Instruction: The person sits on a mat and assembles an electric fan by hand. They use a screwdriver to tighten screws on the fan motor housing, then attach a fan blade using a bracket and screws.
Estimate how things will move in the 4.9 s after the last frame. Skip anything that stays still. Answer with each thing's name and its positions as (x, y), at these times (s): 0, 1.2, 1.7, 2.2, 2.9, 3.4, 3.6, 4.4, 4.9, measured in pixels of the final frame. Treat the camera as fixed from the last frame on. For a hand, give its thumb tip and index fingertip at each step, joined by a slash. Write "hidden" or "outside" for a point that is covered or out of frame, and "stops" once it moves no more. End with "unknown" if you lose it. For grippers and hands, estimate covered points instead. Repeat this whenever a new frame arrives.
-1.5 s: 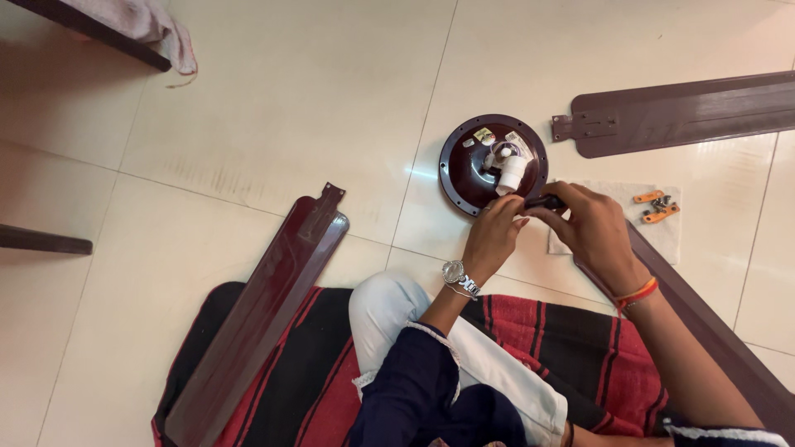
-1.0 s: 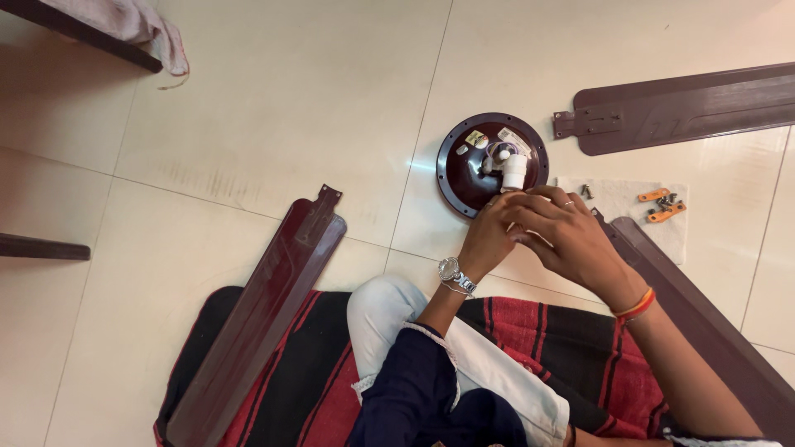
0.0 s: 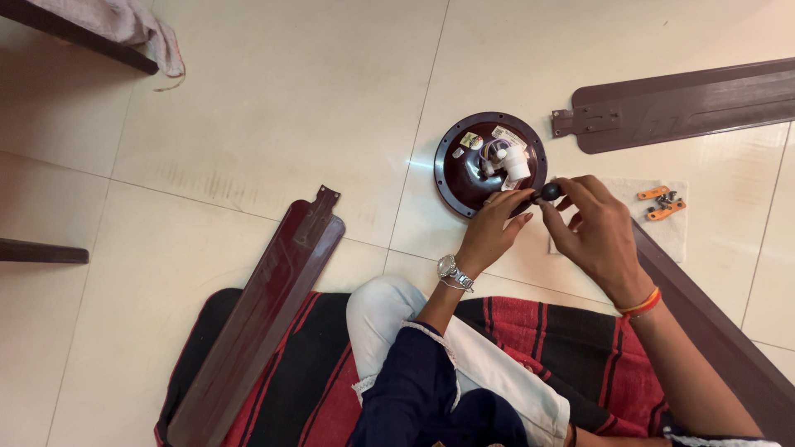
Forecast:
left hand: (531, 214)/(531, 188) (557, 205)/(564, 175) (561, 205)/(565, 178) (560, 209)/(558, 183) (562, 212)/(555, 193) (561, 214)/(555, 190) (559, 211)/(563, 187) stops
right hand: (543, 205)/(551, 184) (558, 200)/(571, 163) (555, 197)/(558, 177) (564, 211)/(548, 184) (562, 208)/(548, 190) (548, 216)/(555, 184) (548, 202)/(564, 188) (550, 203)/(562, 188) (550, 206)/(549, 195)

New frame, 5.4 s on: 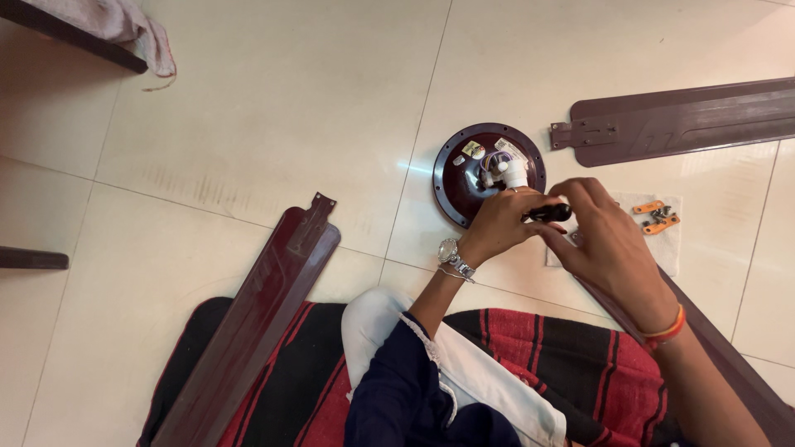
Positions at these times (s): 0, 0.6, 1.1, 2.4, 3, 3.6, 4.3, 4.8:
right hand: (544, 229)/(557, 199) (558, 220)/(548, 205) (549, 228)/(543, 207) (544, 218)/(561, 192) (544, 223)/(546, 200) (541, 216)/(562, 199) stops

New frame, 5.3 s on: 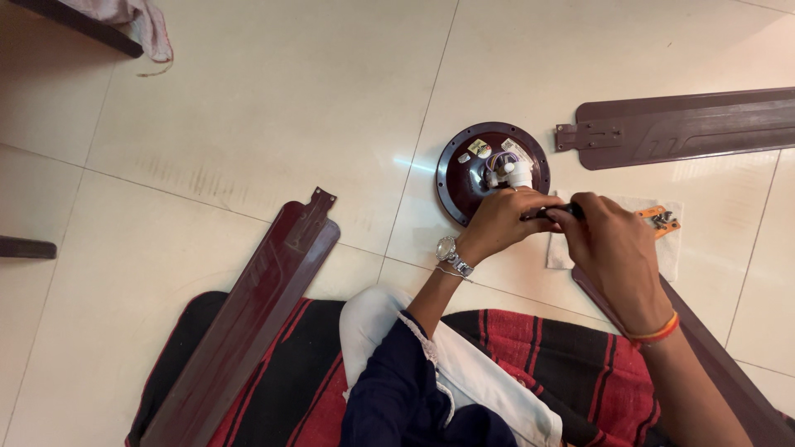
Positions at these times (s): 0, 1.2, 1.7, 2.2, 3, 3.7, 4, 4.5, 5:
black-handled screwdriver: (554, 212) (555, 213) (548, 215) (551, 217) (557, 213) (572, 231) (550, 250) (525, 253) (525, 257)
left hand: (557, 229)/(562, 202) (559, 229)/(565, 204) (557, 232)/(560, 205) (557, 232)/(560, 206) (556, 229)/(559, 202) (561, 259)/(564, 231) (535, 230)/(529, 214) (532, 224)/(523, 220) (541, 219)/(520, 224)
right hand: (555, 216)/(567, 200) (553, 223)/(564, 200) (549, 224)/(559, 200) (556, 228)/(562, 202) (553, 221)/(567, 191) (586, 229)/(576, 219) (548, 257)/(560, 245) (531, 285)/(528, 258) (532, 290)/(530, 262)

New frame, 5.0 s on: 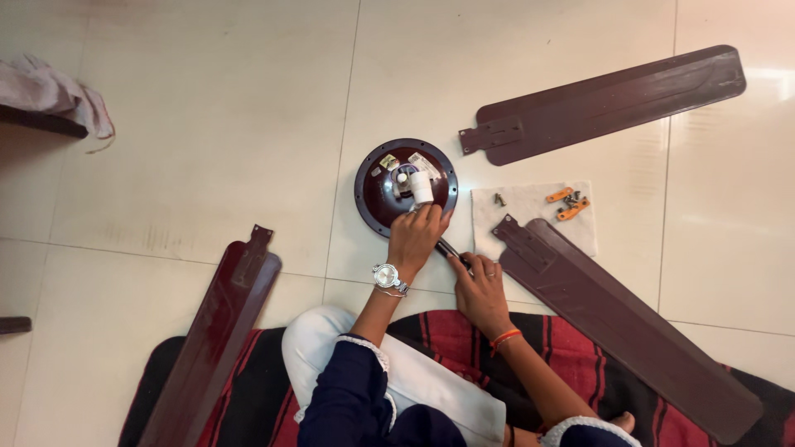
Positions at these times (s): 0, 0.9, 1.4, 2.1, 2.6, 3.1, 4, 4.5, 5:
black-handled screwdriver: (448, 251) (441, 242) (442, 243) (453, 260) (447, 269) (443, 273) (436, 263) (443, 261) (443, 261)
round maroon fan motor housing: (406, 189) (406, 189) (406, 189) (416, 195) (405, 201) (403, 208) (394, 200) (396, 192) (396, 190)
left hand: (451, 213)/(435, 221) (503, 206)/(504, 199) (503, 206)/(502, 200) (395, 203)/(370, 181) (437, 249)/(378, 221) (433, 260)/(379, 225) (424, 230)/(366, 189) (430, 222)/(377, 188) (431, 221)/(377, 187)
right hand: (461, 280)/(452, 255) (458, 281)/(460, 265) (459, 281)/(460, 266) (467, 286)/(459, 260) (460, 291)/(454, 266) (458, 294)/(452, 269) (454, 286)/(448, 263) (469, 274)/(472, 253) (542, 224)/(566, 214)

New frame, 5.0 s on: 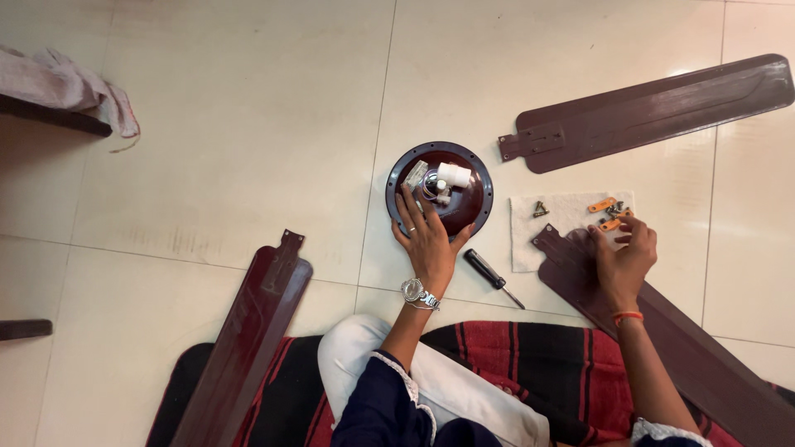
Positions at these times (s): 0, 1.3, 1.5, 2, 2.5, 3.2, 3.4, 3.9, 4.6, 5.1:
small orange bracket: (614, 222) (499, 203) (493, 204) stops
right hand: (592, 229)/(619, 219) (493, 217)/(500, 209) (485, 220)/(492, 211) (486, 217)/(499, 197) (489, 214)/(494, 195) (490, 213)/(493, 193) (490, 213)/(493, 193) (489, 214)/(492, 194) (491, 213)/(493, 195) (500, 210)/(502, 192)

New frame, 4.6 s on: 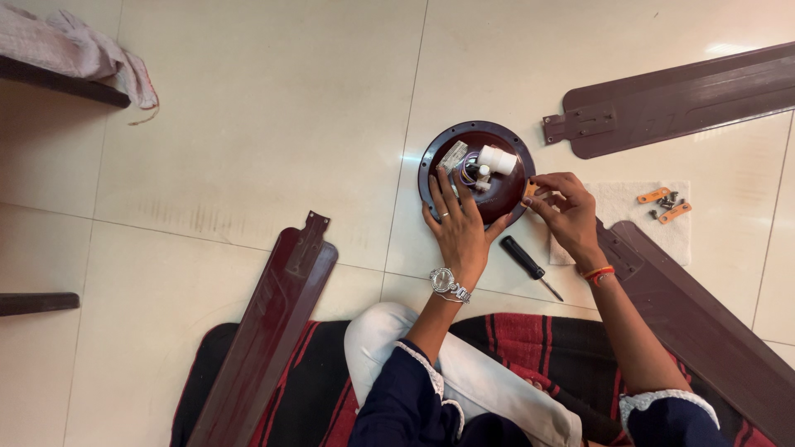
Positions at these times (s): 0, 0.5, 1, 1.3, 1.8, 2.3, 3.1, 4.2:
maroon fan blade: (713, 340) (713, 340) (713, 340) (732, 353) (737, 358) (749, 350) (750, 314) outside
left hand: (512, 218)/(454, 171) (511, 218)/(455, 172) (511, 217)/(453, 172) (510, 217)/(453, 173) (511, 217)/(455, 174) (512, 216)/(453, 172) (511, 216)/(454, 171) (668, 223)/(666, 210)
right hand: (527, 201)/(531, 181) (538, 199)/(541, 178) (593, 303)/(643, 242) (613, 325)/(670, 258) (617, 325)/(669, 266) (628, 325)/(672, 256) (711, 288)/(765, 244) outside/(770, 233)

